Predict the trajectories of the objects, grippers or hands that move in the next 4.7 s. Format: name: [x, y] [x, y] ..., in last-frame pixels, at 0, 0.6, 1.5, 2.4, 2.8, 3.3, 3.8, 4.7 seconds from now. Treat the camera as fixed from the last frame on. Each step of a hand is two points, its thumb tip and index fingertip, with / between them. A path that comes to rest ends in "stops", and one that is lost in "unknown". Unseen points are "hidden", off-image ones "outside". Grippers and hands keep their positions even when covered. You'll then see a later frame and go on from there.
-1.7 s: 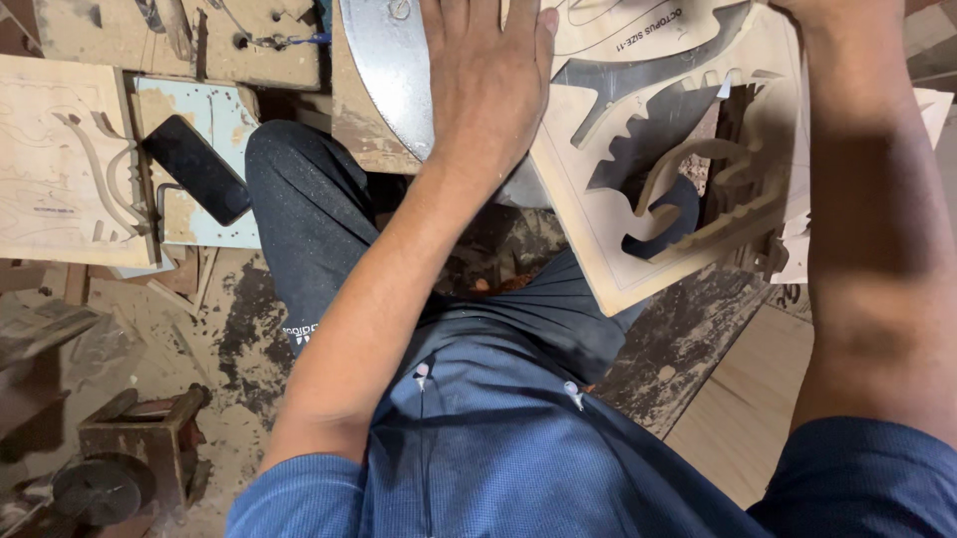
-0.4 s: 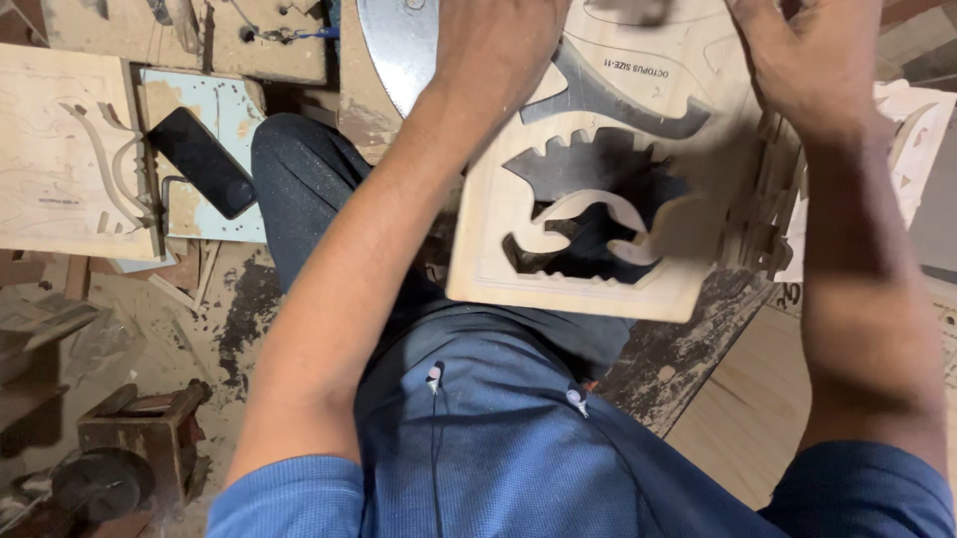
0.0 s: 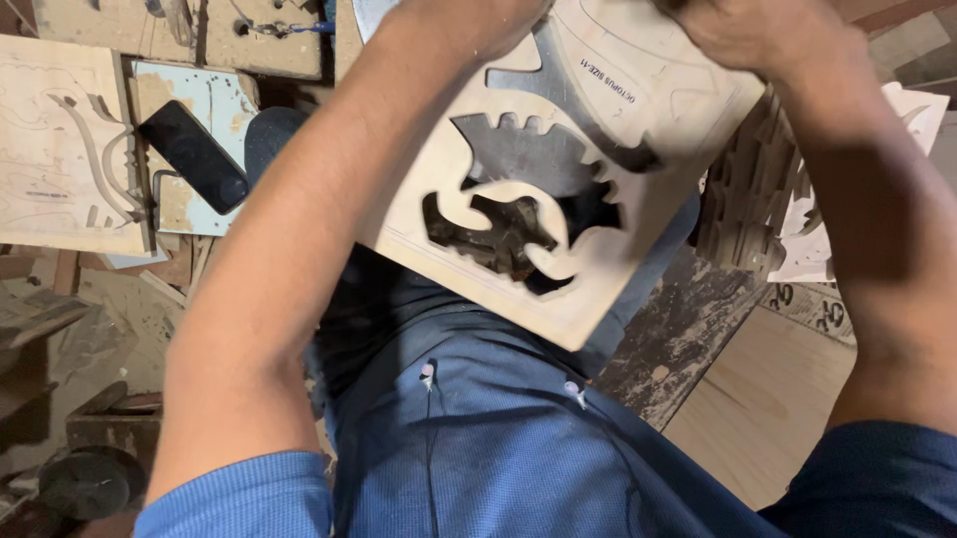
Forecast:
plywood pattern board with cut-outs: hidden [527, 97] [486, 70] [465, 49] [461, 40] [468, 28] [468, 9] [468, 7]

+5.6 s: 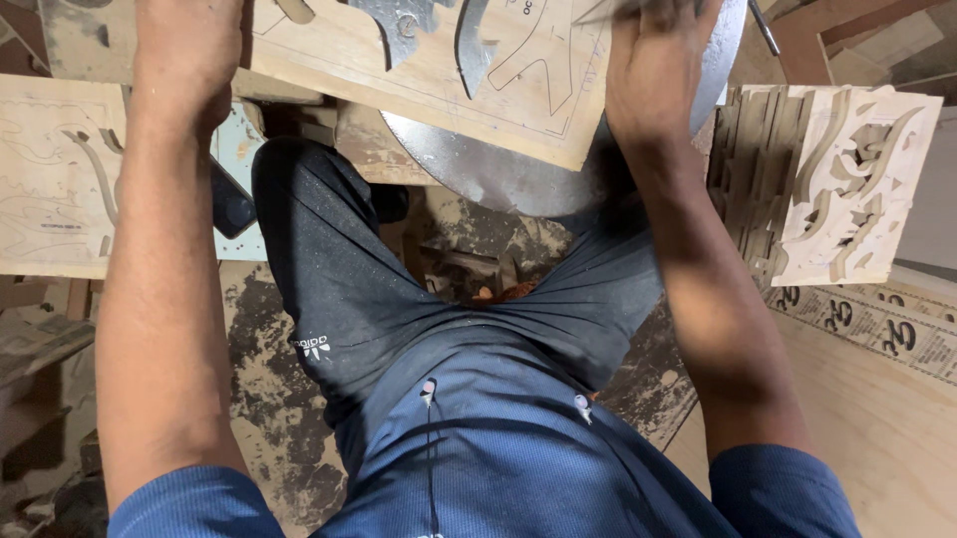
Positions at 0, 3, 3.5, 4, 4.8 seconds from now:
plywood pattern board with cut-outs: [449, 30] [487, 38] [437, 48] [411, 53] [401, 32]
right hand: [629, 24]/outside [609, 54]/[621, 30] unknown

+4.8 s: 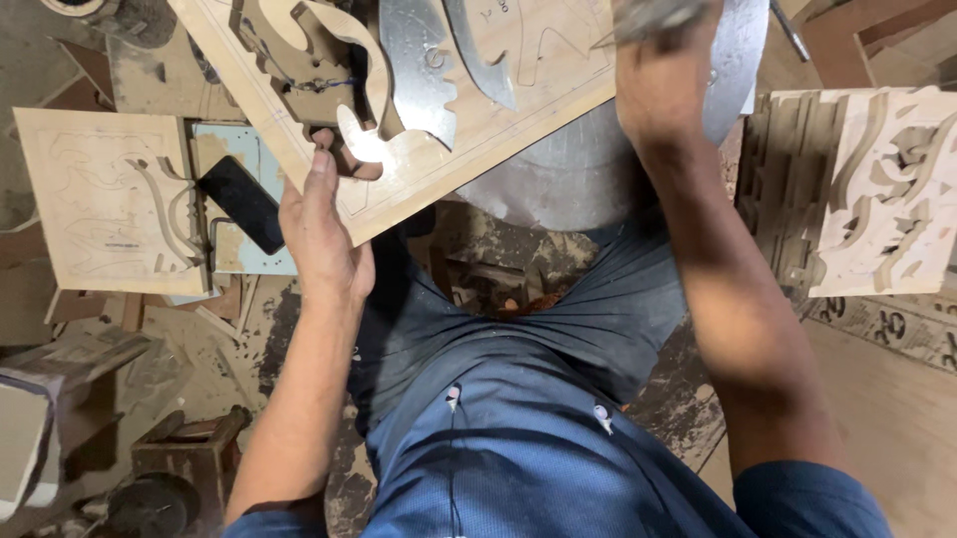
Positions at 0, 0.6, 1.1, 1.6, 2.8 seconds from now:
plywood pattern board with cut-outs: [441, 45] [454, 55] [523, 98] [599, 145] [619, 139]
left hand: [319, 157]/[328, 135] [324, 91]/[261, 34] unknown
right hand: [624, 21]/outside [627, 37]/[652, 13] unknown

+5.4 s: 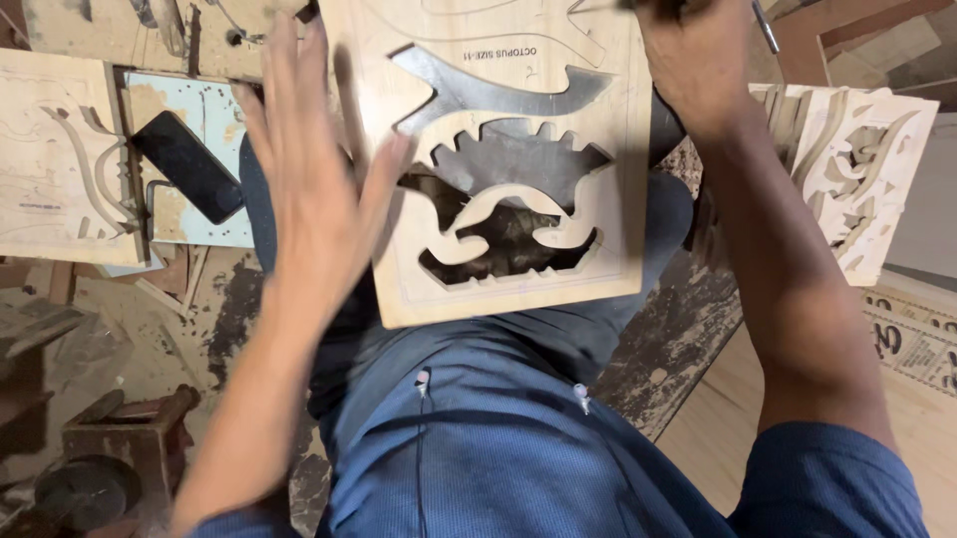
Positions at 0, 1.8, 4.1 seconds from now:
plywood pattern board with cut-outs: [501, 97] [462, 44] [431, 56]
right hand: outside [643, 73]/[665, 31] [712, 27]/[710, 11]

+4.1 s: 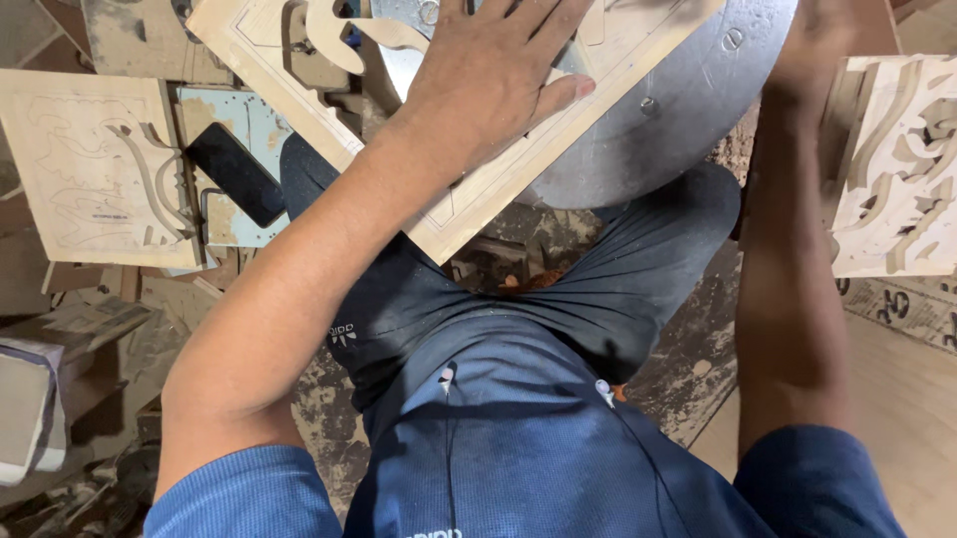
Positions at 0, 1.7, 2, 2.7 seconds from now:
plywood pattern board with cut-outs: [464, 45] [511, 53] outside [572, 38]
left hand: [584, 81]/outside outside [140, 117]/[146, 129] [308, 171]/[249, 137]
right hand: [766, 1]/outside [517, 301]/[476, 278] [450, 251]/[426, 231] [353, 96]/[333, 77]

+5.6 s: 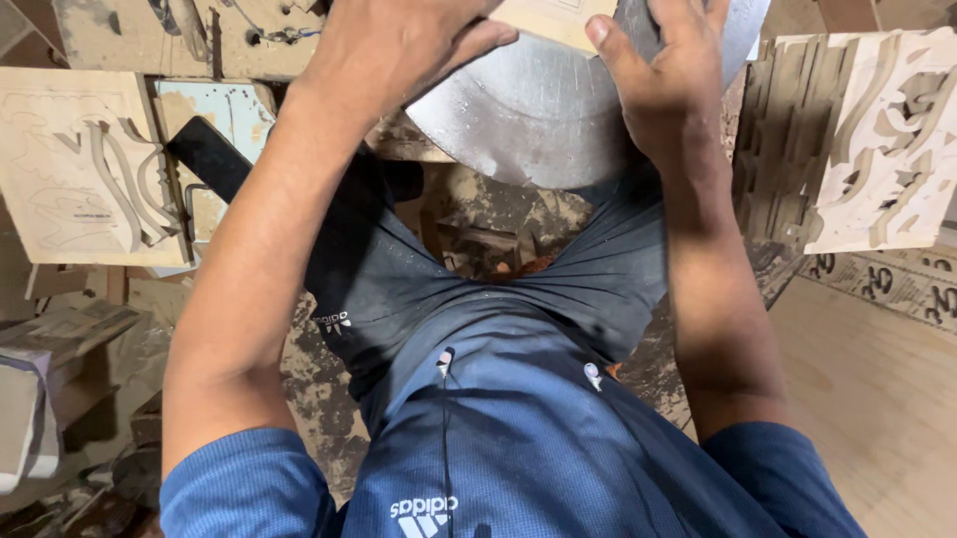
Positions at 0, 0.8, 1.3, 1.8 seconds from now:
plywood pattern board with cut-outs: [546, 15] [442, 15] [398, 6] [405, 23]
left hand: [497, 48]/[485, 3] [500, 57]/outside [508, 60]/outside unknown
right hand: [603, 34]/outside [600, 18]/outside [592, 21]/outside [607, 1]/outside

